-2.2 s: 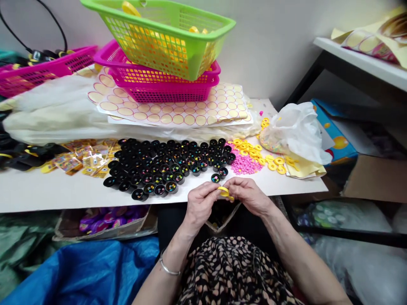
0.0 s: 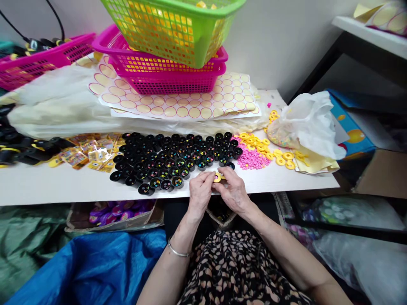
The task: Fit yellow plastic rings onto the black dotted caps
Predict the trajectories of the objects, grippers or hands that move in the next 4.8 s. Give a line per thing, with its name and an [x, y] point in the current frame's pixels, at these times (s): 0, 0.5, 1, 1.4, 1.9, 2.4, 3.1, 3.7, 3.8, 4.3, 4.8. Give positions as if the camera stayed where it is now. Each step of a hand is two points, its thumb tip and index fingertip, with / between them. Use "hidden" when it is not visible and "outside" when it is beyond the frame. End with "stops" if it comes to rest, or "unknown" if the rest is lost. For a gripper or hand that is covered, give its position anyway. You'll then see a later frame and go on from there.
black dotted cap: [217, 181] [216, 182] [215, 183] [215, 183] [215, 179] hidden hidden [249, 230] [255, 239] [255, 237] [250, 229]
yellow plastic ring with tab: [219, 177] [223, 178] [219, 179] [218, 179] [218, 177] [221, 182] [225, 182] [255, 227] [259, 234] [263, 233] [259, 227]
left hand: [216, 173]/[219, 175] [217, 174]/[219, 176] [216, 171]/[217, 176] [215, 171]/[215, 179] [213, 171]/[215, 179] [217, 173]/[216, 182] [220, 184]/[220, 184] [252, 226]/[261, 220] [259, 233]/[268, 227] [269, 243]/[272, 225] [271, 248]/[265, 220]
right hand: [216, 183]/[215, 173] [221, 175]/[220, 178] [218, 174]/[218, 178] [217, 172]/[216, 178] [216, 169]/[216, 178] [213, 184]/[215, 184] [216, 186]/[217, 185] [256, 237]/[244, 205] [260, 248]/[246, 210] [259, 234]/[253, 220] [278, 235]/[257, 215]

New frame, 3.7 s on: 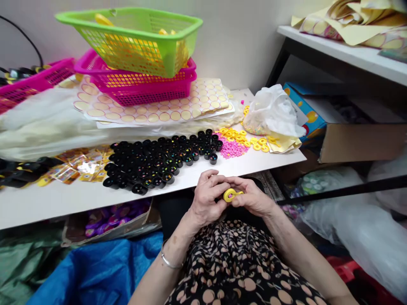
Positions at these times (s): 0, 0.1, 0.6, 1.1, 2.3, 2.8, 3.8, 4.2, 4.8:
black dotted cap: [225, 197] [228, 202] [230, 203] [227, 199] [226, 209] hidden hidden hidden hidden
yellow plastic ring with tab: [230, 196] [233, 199] [238, 199] [236, 197] [234, 208] [223, 194] hidden hidden hidden
left hand: [229, 196]/[234, 189] [233, 200]/[240, 193] [243, 206]/[244, 191] [246, 210]/[240, 191] [242, 218]/[239, 203] [221, 206]/[226, 191] [213, 164]/[210, 162] stops
right hand: [230, 201]/[221, 182] [233, 208]/[222, 185] [234, 201]/[230, 193] [249, 199]/[235, 189] [232, 218]/[225, 202] [218, 201]/[215, 190] [246, 154]/[242, 156] [239, 153]/[236, 156] [234, 164]/[233, 166]

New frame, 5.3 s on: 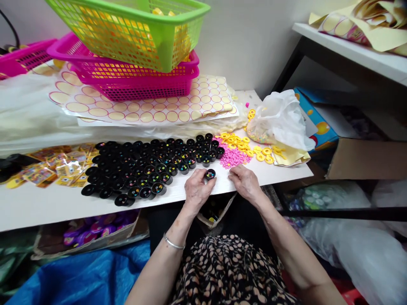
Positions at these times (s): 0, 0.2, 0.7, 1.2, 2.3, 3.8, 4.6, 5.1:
yellow plastic ring with tab: hidden hidden hidden hidden hidden [256, 147] [221, 194] [213, 174]
left hand: [213, 178]/[211, 174] [213, 178]/[211, 174] [213, 178]/[211, 174] [213, 178]/[211, 174] [212, 179]/[212, 177] [212, 179]/[208, 169] [220, 194]/[222, 199] [204, 178]/[205, 181]
right hand: [233, 175]/[230, 177] [232, 177]/[229, 178] [234, 173]/[233, 176] [235, 171]/[235, 173] [214, 175]/[211, 177] [259, 149]/[258, 152] [224, 203]/[217, 199] [212, 180]/[212, 173]

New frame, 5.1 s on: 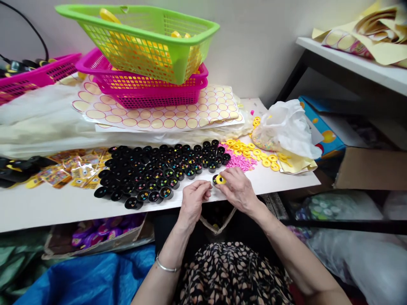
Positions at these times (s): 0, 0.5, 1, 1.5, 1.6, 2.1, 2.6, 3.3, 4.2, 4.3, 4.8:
black dotted cap: [216, 180] [216, 181] [219, 182] [219, 183] [219, 183] [218, 184] [219, 190] hidden hidden hidden [219, 210]
yellow plastic ring with tab: [220, 180] [217, 178] [219, 179] [221, 178] [221, 179] [219, 180] [222, 186] [237, 207] [229, 209] [229, 212] [226, 209]
left hand: [211, 183]/[212, 186] [216, 176]/[217, 178] [218, 176]/[219, 178] [219, 172]/[219, 175] [219, 172]/[219, 176] [220, 174]/[221, 174] [230, 194]/[226, 185] [239, 210]/[242, 208] [232, 215]/[233, 212] [234, 217]/[236, 215] [232, 216]/[236, 205]
right hand: [219, 185]/[219, 179] [217, 182]/[216, 180] [224, 174]/[225, 170] [221, 171]/[221, 177] [221, 171]/[221, 177] [219, 171]/[222, 175] [236, 180]/[228, 179] [235, 217]/[229, 196] [225, 221]/[218, 202] stops

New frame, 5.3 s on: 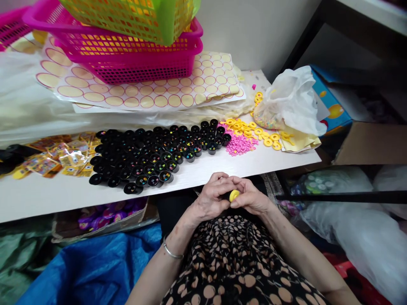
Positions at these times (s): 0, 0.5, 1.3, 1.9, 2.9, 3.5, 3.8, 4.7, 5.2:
yellow plastic ring with tab: [234, 196] [232, 200] [230, 197] [235, 200] [238, 201] [232, 196] [233, 202] [248, 214] [246, 214]
left hand: [235, 202]/[242, 192] [233, 203]/[243, 201] [233, 203]/[238, 194] [234, 203]/[240, 190] [231, 211]/[235, 197] [226, 203]/[225, 189] [232, 211]/[229, 193] [246, 219]/[254, 209] [243, 220]/[252, 209]
right hand: [233, 207]/[224, 186] [230, 209]/[221, 188] [227, 207]/[222, 186] [231, 207]/[226, 187] [237, 208]/[230, 193] [241, 193]/[229, 192] [238, 208]/[232, 197] [245, 221]/[232, 202] [244, 226]/[231, 207]

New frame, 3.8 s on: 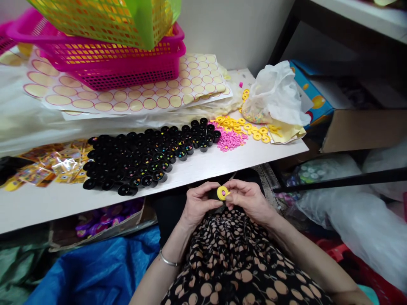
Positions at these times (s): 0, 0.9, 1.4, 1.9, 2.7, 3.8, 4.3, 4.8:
black dotted cap: [215, 194] hidden hidden [222, 202] hidden hidden hidden hidden
yellow plastic ring with tab: [223, 193] [237, 204] [235, 204] [229, 201] hidden hidden hidden hidden
left hand: [222, 203]/[220, 186] [236, 209]/[243, 198] [234, 210]/[241, 199] [228, 206]/[231, 194] [199, 158]/[200, 157] [218, 153]/[214, 147] stops
right hand: [227, 198]/[222, 189] [234, 210]/[223, 194] [233, 214]/[221, 199] [227, 216]/[219, 196] unknown

